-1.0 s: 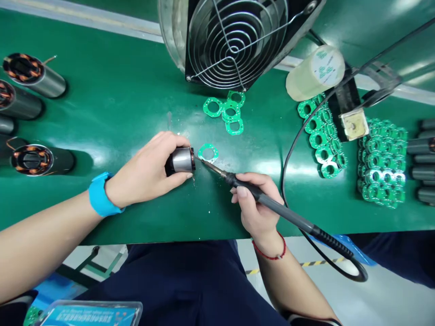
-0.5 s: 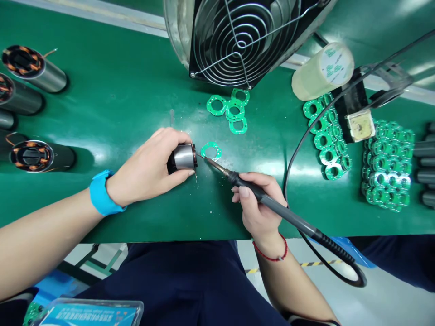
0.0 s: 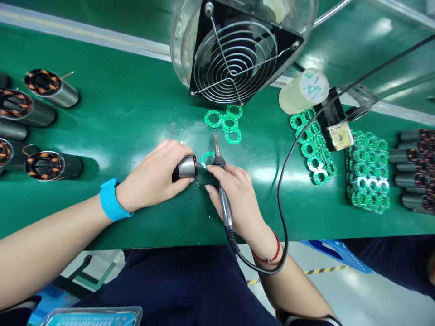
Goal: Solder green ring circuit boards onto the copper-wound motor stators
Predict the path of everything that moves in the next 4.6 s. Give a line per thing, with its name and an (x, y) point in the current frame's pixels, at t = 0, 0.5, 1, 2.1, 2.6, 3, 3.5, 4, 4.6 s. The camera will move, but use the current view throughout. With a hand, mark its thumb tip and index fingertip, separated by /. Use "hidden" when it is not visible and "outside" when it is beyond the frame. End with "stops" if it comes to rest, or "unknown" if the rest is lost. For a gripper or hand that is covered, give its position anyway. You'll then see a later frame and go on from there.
soldering iron: (224, 192) (248, 184) (207, 185) (255, 209) (255, 218) (215, 189) (208, 180) (213, 199) (252, 216)
copper-wound motor stator: (186, 168) (191, 177) (186, 173) (189, 175) (190, 176) (189, 175) (190, 172) (186, 172) (192, 172)
green ring circuit board: (207, 159) (214, 160) (189, 174) (192, 174) (193, 174) (191, 174) (194, 170) (188, 171) (194, 171)
left hand: (190, 173)/(192, 161) (197, 189)/(196, 146) (172, 167)/(178, 167) (176, 166)/(175, 172) stops
right hand: (211, 183)/(205, 167) (220, 169)/(234, 148) (194, 176)/(185, 156) (230, 197)/(224, 178) (227, 204)/(217, 191) (198, 185)/(192, 157) (186, 178)/(186, 153) (197, 182)/(187, 163) (230, 205)/(211, 189)

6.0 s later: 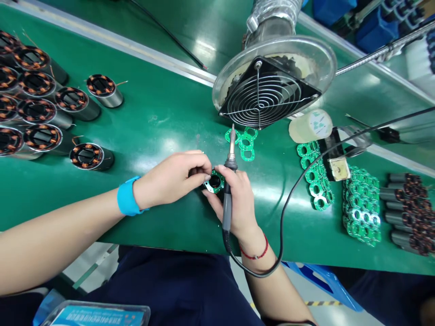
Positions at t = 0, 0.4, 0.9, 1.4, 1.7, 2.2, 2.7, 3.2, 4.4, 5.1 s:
soldering iron: (228, 194) (237, 211) (275, 231) (240, 198) (234, 193) (266, 214) (267, 202) (252, 211) (268, 206) (246, 210)
copper-wound motor stator: (213, 182) (213, 182) (213, 181) (213, 181) (214, 180) (224, 196) (227, 184) (226, 201) (222, 182) (210, 187)
green ring circuit board: (215, 181) (214, 181) (215, 180) (214, 180) (215, 179) (228, 193) (232, 202) (229, 201) (228, 195) (214, 197)
left hand: (207, 173)/(205, 180) (203, 175)/(203, 181) (198, 173)/(198, 180) (198, 172)/(197, 179) (213, 178)/(210, 176) (231, 194)/(224, 195) (208, 185)/(230, 168) (226, 200)/(230, 189) (216, 191)/(217, 163) (210, 193)/(215, 180)
right hand: (206, 189)/(212, 163) (219, 192)/(215, 177) (254, 218)/(236, 198) (218, 192)/(231, 163) (209, 188)/(222, 164) (240, 193)/(248, 188) (235, 191)/(243, 173) (209, 215)/(247, 181) (237, 190)/(243, 172) (230, 195)/(221, 188)

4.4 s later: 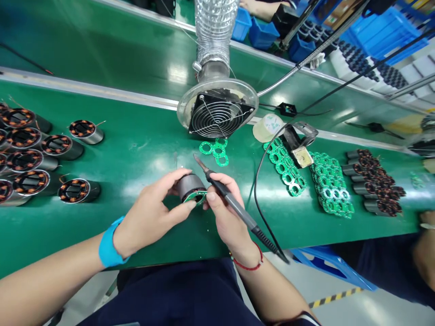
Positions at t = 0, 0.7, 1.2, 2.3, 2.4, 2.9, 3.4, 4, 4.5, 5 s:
soldering iron: (232, 200) (217, 208) (224, 198) (231, 213) (258, 193) (265, 168) (227, 170) (211, 203) (213, 207) (218, 174)
copper-wound motor stator: (191, 188) (186, 195) (185, 201) (193, 198) (176, 159) (169, 80) (119, 72) stops
green ring circuit board: (195, 197) (189, 202) (189, 209) (194, 197) (178, 156) (170, 73) (118, 66) stops
copper-wound motor stator: (79, 191) (79, 191) (79, 191) (79, 191) (79, 191) (79, 191) (79, 191) (155, 207) (172, 209) (168, 186)
green ring circuit board: (222, 159) (222, 159) (222, 159) (222, 159) (222, 159) (222, 159) (222, 159) (222, 159) (222, 159) (209, 168)
left hand: (192, 197)/(191, 175) (189, 201)/(195, 189) (192, 204)/(196, 197) (195, 191)/(191, 188) (178, 157)/(174, 155) (169, 74)/(162, 76) (70, 131)/(75, 125) (151, 213)/(157, 200) (177, 221)/(181, 196) (171, 191)/(183, 175)
right hand: (206, 193)/(211, 178) (204, 199)/(194, 194) (196, 199)/(197, 180) (208, 216)/(213, 189) (237, 187)/(239, 168) (256, 158)/(252, 148) (213, 171)/(216, 159) (193, 207)/(195, 189) (194, 202)/(196, 190) (209, 181)/(208, 163)

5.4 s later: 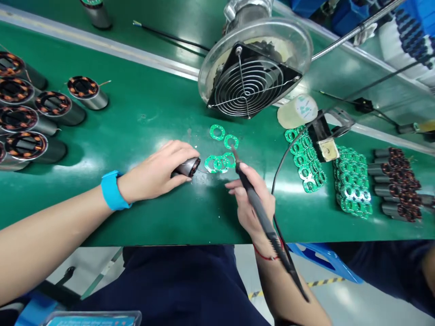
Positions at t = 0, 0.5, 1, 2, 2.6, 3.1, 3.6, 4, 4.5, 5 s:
soldering iron: (253, 197) (258, 202) (258, 205) (240, 186) (222, 183) (215, 182) (222, 199) (253, 208) (252, 209) (217, 183)
copper-wound motor stator: (188, 166) (195, 164) (195, 164) (189, 173) (192, 177) (189, 178) (191, 177) (195, 177) stops
green ring circuit board: (211, 164) (211, 164) (211, 164) (219, 171) (197, 178) (197, 177) (196, 176) (199, 176) stops
left hand: (190, 173)/(197, 161) (193, 169)/(204, 158) (195, 168)/(205, 160) (202, 183)/(198, 167) (185, 182)/(188, 173) (188, 166)/(192, 173) (189, 166)/(187, 171) (187, 166)/(187, 170) (185, 166)/(186, 170) (185, 175)/(191, 167)
right hand: (232, 183)/(230, 166) (238, 191)/(236, 187) (239, 193)/(238, 188) (218, 180)/(228, 163) (194, 185)/(200, 160) (195, 184)/(197, 159) (208, 186)/(202, 167) (239, 203)/(223, 188) (236, 201)/(225, 187) (198, 184)/(198, 159)

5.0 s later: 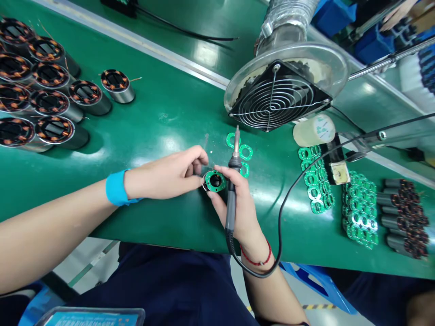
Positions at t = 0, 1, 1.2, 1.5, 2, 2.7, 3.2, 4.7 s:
soldering iron: (232, 192) (277, 229) (273, 229) (237, 201) (239, 193) (236, 211) (274, 233) (246, 211)
copper-wound motor stator: (212, 180) (212, 183) (212, 182) (212, 181) (216, 180) (211, 186) (213, 185) (207, 193)
green ring circuit board: (215, 180) (214, 181) (214, 181) (215, 181) (220, 181) (214, 185) (215, 185) (208, 191)
left hand: (200, 178)/(206, 171) (201, 173)/(200, 176) (200, 172)/(201, 177) (201, 172)/(201, 175) (206, 183)/(206, 179) (206, 176)/(203, 182) (200, 176)/(199, 181) (210, 188)/(218, 192)
right hand: (211, 189)/(217, 165) (257, 218)/(240, 196) (255, 222)/(237, 202) (222, 194)/(221, 171) (213, 190)/(226, 164) (219, 196)/(215, 180) (257, 229)/(239, 210) (227, 192)/(223, 185)

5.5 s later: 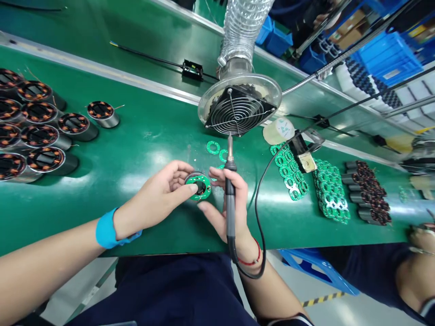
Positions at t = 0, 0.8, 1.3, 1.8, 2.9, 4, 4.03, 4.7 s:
soldering iron: (230, 197) (236, 205) (238, 194) (231, 205) (215, 212) (293, 185) (296, 179) (296, 169)
copper-wound motor stator: (197, 186) (198, 194) (199, 186) (196, 199) (190, 205) (171, 112) (167, 102) (170, 67)
green ring circuit board: (198, 187) (198, 192) (202, 198) (196, 201) (189, 206) (172, 111) (169, 100) (168, 59)
left hand: (198, 185)/(197, 171) (203, 185)/(206, 200) (191, 189)/(211, 179) (201, 195)/(206, 191) (197, 201)/(203, 188) (178, 110)/(173, 108) (176, 99)/(171, 98) (120, 68)/(114, 76)
right hand: (198, 201)/(217, 172) (215, 193)/(220, 182) (209, 192)/(216, 175) (212, 197)/(216, 179) (188, 224)/(198, 184) (279, 173)/(280, 162) (284, 168)/(285, 158) (284, 161)/(284, 150)

